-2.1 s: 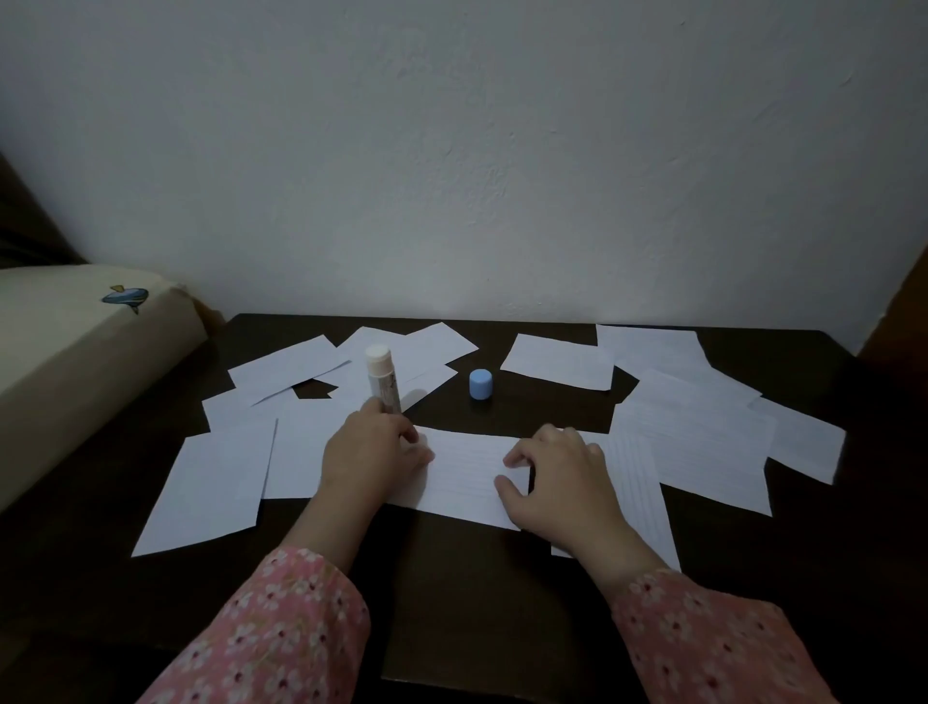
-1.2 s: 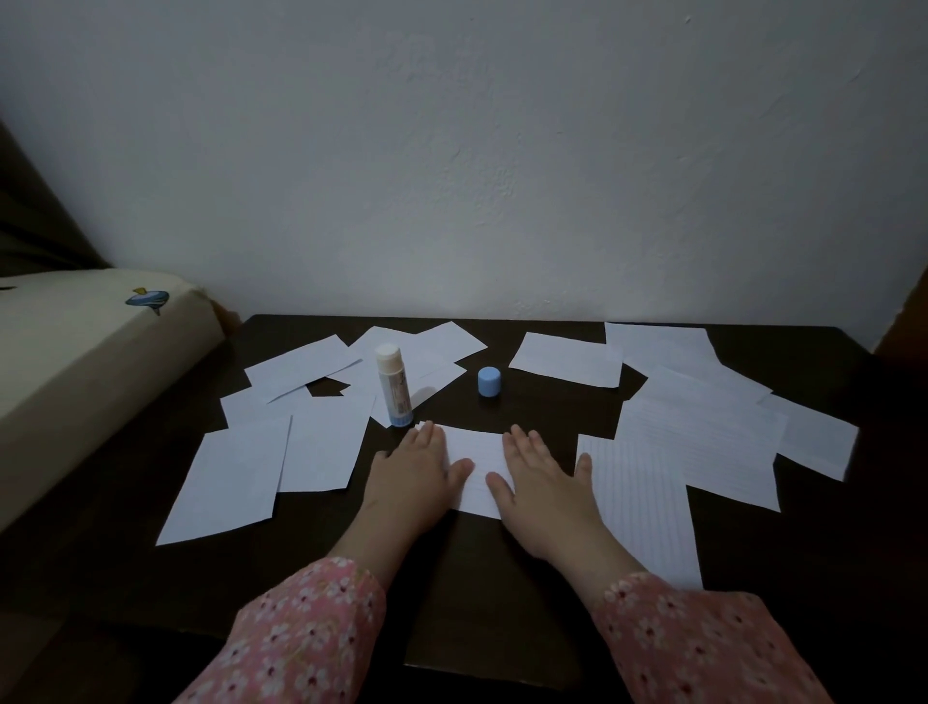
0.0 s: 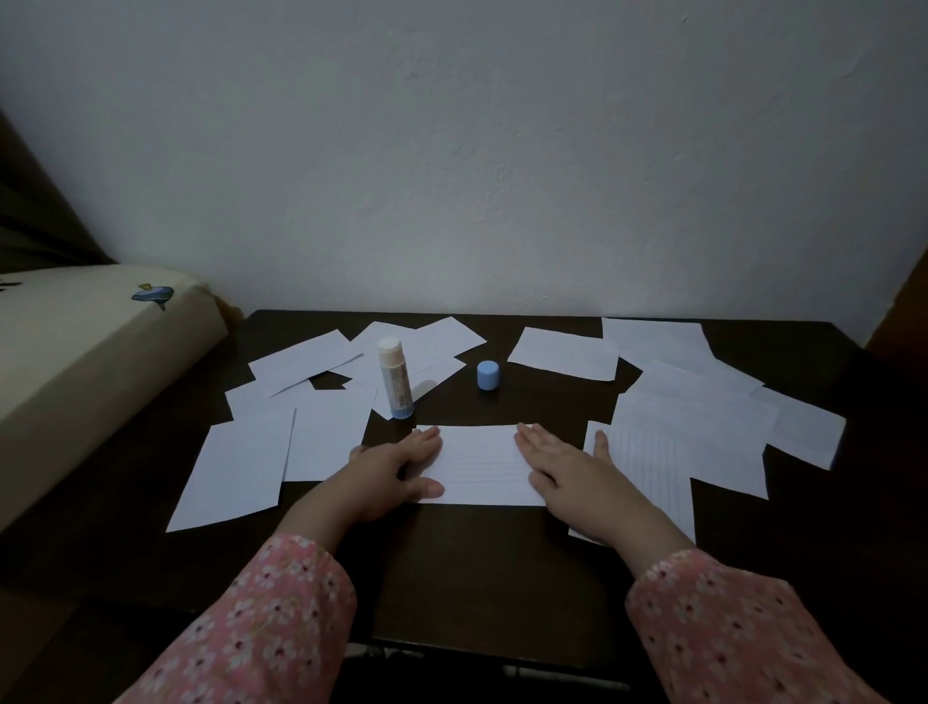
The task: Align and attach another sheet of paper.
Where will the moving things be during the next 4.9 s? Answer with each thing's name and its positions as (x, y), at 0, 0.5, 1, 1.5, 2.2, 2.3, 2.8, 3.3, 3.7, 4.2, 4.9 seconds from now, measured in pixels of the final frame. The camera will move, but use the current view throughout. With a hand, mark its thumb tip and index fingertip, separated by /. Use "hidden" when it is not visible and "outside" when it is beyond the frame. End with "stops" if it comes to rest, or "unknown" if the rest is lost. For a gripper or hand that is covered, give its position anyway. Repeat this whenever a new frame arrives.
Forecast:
white glue stick with blue base: (396, 379) (396, 379) (346, 395) (299, 420) (249, 422) (249, 421) (255, 414) (392, 428) (392, 434) (397, 407) (439, 406)
glued pair of lined paper sheets: (480, 464) (470, 464) (469, 471) (460, 512) (457, 511) (457, 511) (457, 511) (465, 509) (456, 524) (455, 532) (455, 532)
plain white paper sheet: (326, 433) (326, 433) (326, 433) (326, 433) (327, 450) (327, 451) (371, 401) (504, 416) (514, 414) (501, 418) (495, 428)
left hand: (439, 481)/(442, 426) (413, 383)/(370, 361) (353, 420)/(332, 410) (323, 438)/(295, 422) (260, 450)/(248, 433) (263, 448)/(249, 433) (282, 431)/(252, 414) (429, 476)/(392, 436) (422, 483)/(390, 439) (431, 428)/(401, 427) (451, 426)/(435, 414)
right hand: (531, 468)/(515, 421) (478, 446)/(476, 414) (457, 467)/(462, 430) (435, 491)/(439, 456) (338, 444)/(365, 416) (340, 443)/(364, 417) (399, 391)/(416, 359) (530, 405)/(528, 412) (522, 425)/(527, 411) (517, 405)/(521, 402) (542, 443)/(527, 420)

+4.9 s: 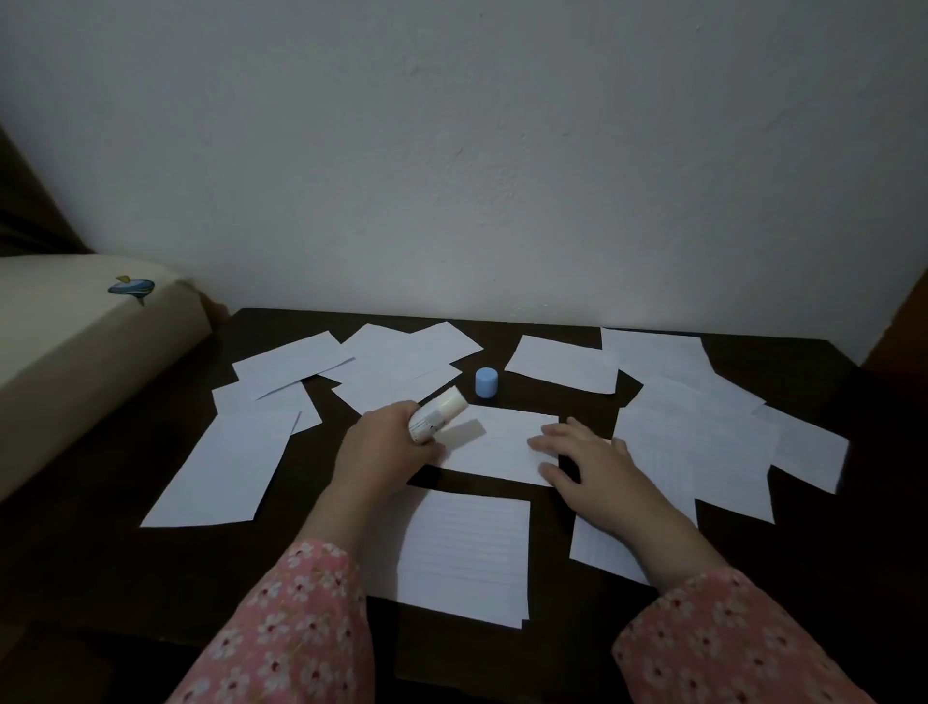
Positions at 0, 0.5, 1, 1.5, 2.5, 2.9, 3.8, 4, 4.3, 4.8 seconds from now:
white glue stick with blue base: (435, 417) (477, 387) (516, 418) (541, 431) (473, 421) (437, 415) (498, 378) (518, 379) (527, 384) (487, 378)
plain white paper sheet: (494, 443) (497, 443) (495, 445) (491, 445) (499, 444) (491, 442) (480, 447) (478, 445) (474, 446) (488, 448)
left hand: (446, 438)/(430, 425) (489, 388)/(472, 373) (533, 423)/(521, 390) (554, 443)/(550, 408) (484, 433)/(486, 387) (452, 425)/(450, 387) (509, 396)/(491, 354) (527, 398)/(511, 353) (531, 400)/(520, 355) (493, 396)/(481, 347)
right hand: (541, 458)/(525, 434) (543, 465)/(531, 431) (551, 472)/(536, 433) (551, 475)/(543, 427) (551, 474)/(543, 429) (551, 469)/(544, 428) (519, 469)/(521, 434) (518, 470)/(520, 438) (517, 468)/(523, 440) (516, 468)/(524, 432)

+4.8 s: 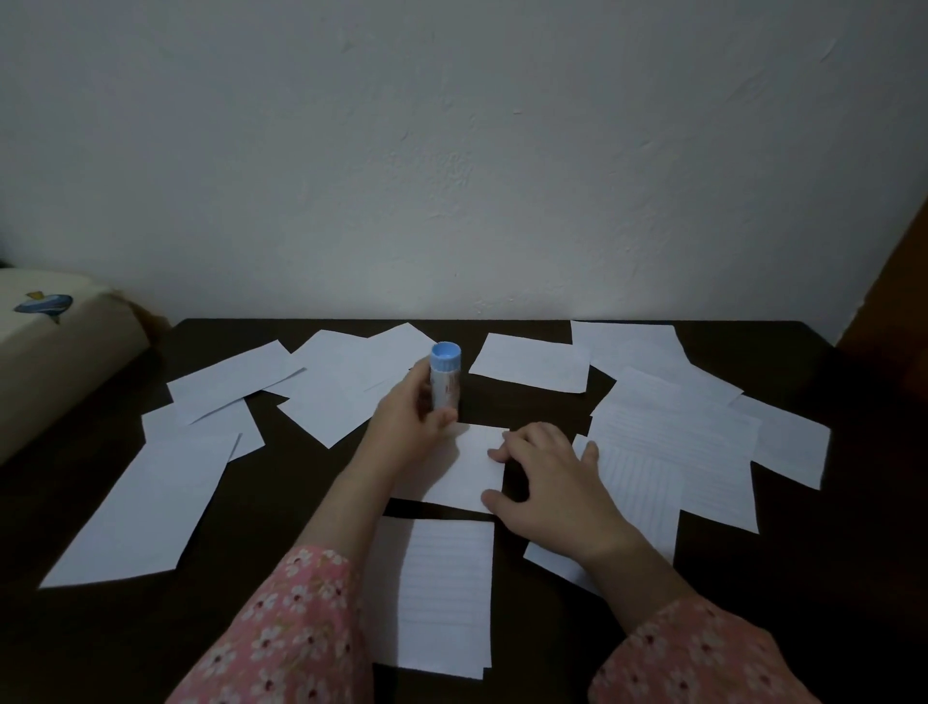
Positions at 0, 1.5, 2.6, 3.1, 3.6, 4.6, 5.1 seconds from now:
white glue stick with blue base: (445, 385) (379, 384) (466, 433) (480, 439) (442, 438) (327, 392) (343, 389)
plain white paper sheet: (447, 464) (464, 444) (452, 441) stops
left hand: (452, 405)/(437, 351) (400, 385)/(354, 367) (479, 455)/(466, 393) (482, 464)/(482, 402) (449, 462)/(450, 405) (345, 398)/(320, 370) (361, 394)/(335, 367)
right hand: (480, 485)/(488, 442) (489, 458)/(506, 431) (495, 470)/(483, 442) (494, 470)/(487, 445) (499, 472)/(485, 446) (440, 460)/(482, 442) (452, 453)/(475, 424)

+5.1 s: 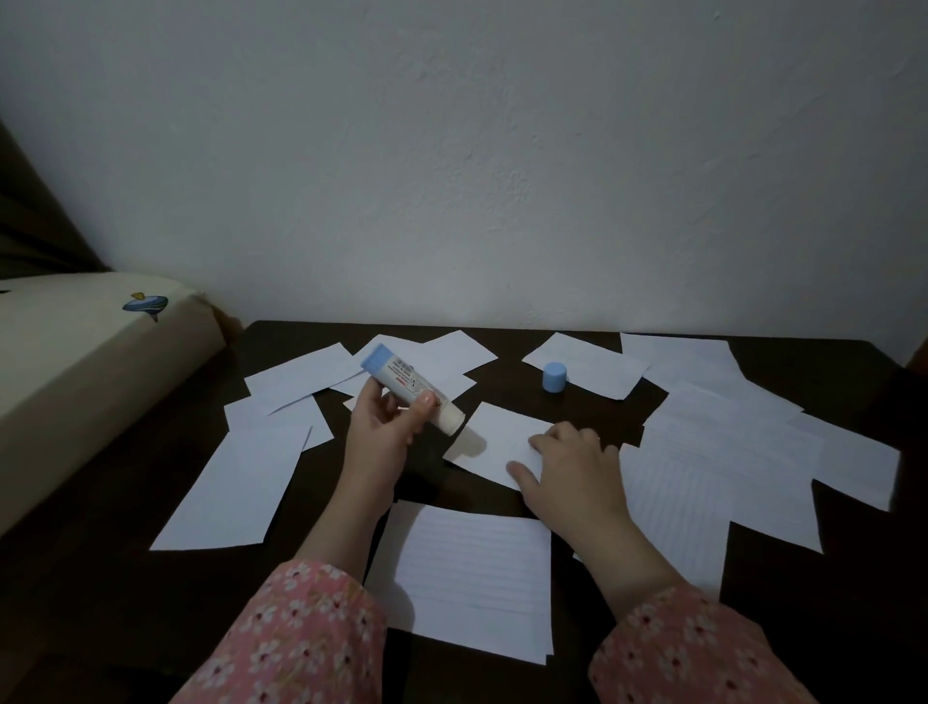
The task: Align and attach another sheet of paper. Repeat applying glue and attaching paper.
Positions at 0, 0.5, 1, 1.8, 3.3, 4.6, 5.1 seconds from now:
white glue stick with blue base: (412, 389) (435, 397) (487, 442) (481, 433) (425, 388) (418, 405) (417, 405)
plain white paper sheet: (508, 447) (516, 447) (522, 447) (525, 441) (518, 444) (529, 458) (561, 472)
lined white paper sheet: (664, 523) (664, 523) (664, 523) (664, 523) (664, 523) (664, 523) (660, 547)
left hand: (429, 394)/(405, 368) (454, 406)/(426, 370) (497, 460)/(493, 407) (487, 454)/(497, 409) (439, 407)/(413, 369) (433, 408)/(404, 383) (502, 456)/(498, 423)
right hand: (509, 454)/(529, 429) (512, 457)/(529, 429) (500, 485)/(524, 430) (491, 486)/(524, 428) (492, 486)/(530, 432) (520, 466)/(538, 430) (628, 484)/(659, 453)

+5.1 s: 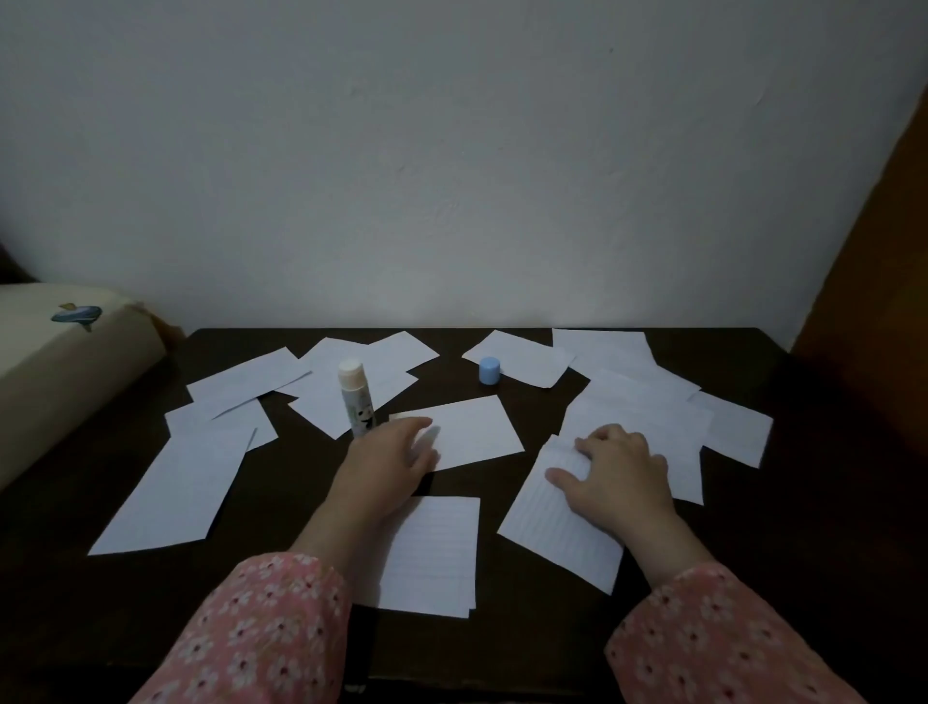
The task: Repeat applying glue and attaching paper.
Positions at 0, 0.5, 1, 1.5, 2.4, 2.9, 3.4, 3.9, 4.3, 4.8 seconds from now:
lined white paper sheet: (573, 511) (547, 459) (478, 407) (453, 435) (454, 445) stops
left hand: (436, 443)/(433, 413) (433, 458)/(438, 436) (444, 419)/(429, 398) (408, 436)/(391, 417) (408, 443)/(391, 425) (452, 431)/(456, 401) (448, 434)/(425, 406) (458, 444)/(447, 404) (435, 462)/(429, 421) (415, 462)/(422, 432)
right hand: (548, 460)/(578, 432) (538, 400)/(557, 389) (514, 382)/(537, 372) (499, 410)/(518, 391) (496, 421)/(517, 407) (451, 434)/(447, 404) (456, 438)/(480, 404) (453, 443)/(464, 406) (489, 459)/(489, 416) (494, 455)/(487, 407)

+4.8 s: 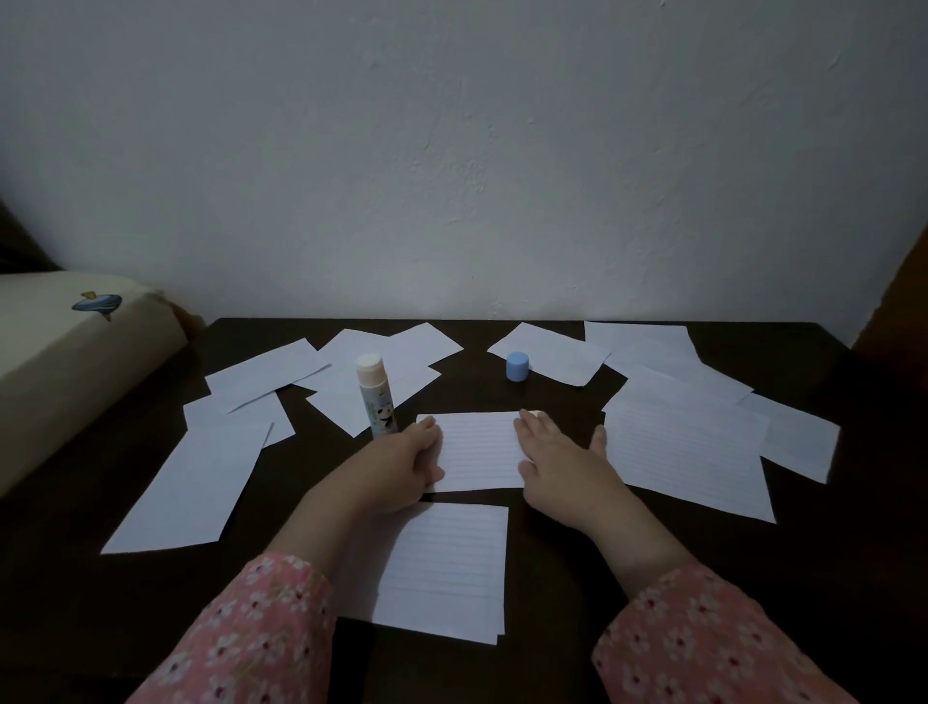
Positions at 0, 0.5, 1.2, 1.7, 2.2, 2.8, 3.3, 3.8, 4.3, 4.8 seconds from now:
white glue stick with blue base: (377, 398) (377, 398) (344, 398) (319, 411) (294, 398) (327, 391) (339, 391) (412, 429) (413, 437) (405, 447)
glued pair of lined paper sheets: (423, 566) (423, 566) (423, 566) (423, 566) (423, 566) (423, 566) (423, 566) (424, 571) (414, 591) (434, 582)
plain white paper sheet: (481, 453) (478, 453) (465, 431) (444, 533) (449, 536) (449, 536) (449, 536) (434, 534) (424, 543) (416, 547)
lined white paper sheet: (481, 450) (479, 450) (467, 428) (445, 529) (449, 533) (449, 533) (449, 533) (434, 531) (424, 540) (416, 544)
small white paper sheet: (419, 347) (419, 347) (419, 347) (419, 347) (419, 347) (420, 361) (410, 366) (493, 415) (493, 433) (498, 437)
left hand: (438, 465)/(445, 432) (394, 408)/(349, 388) (351, 420)/(332, 416) (347, 439)/(318, 423) (325, 416)/(291, 409) (355, 423)/(318, 399) (354, 422)/(326, 400) (446, 491)/(412, 453) (436, 496)/(421, 459) (424, 510)/(416, 475)
right hand: (523, 459)/(515, 406) (505, 437)/(536, 399) (489, 418)/(507, 381) (466, 508)/(476, 432) (420, 424)/(432, 398) (390, 380)/(428, 367) (424, 375)/(445, 357) (477, 436)/(519, 424) (450, 478)/(481, 418) (480, 531)/(481, 457)

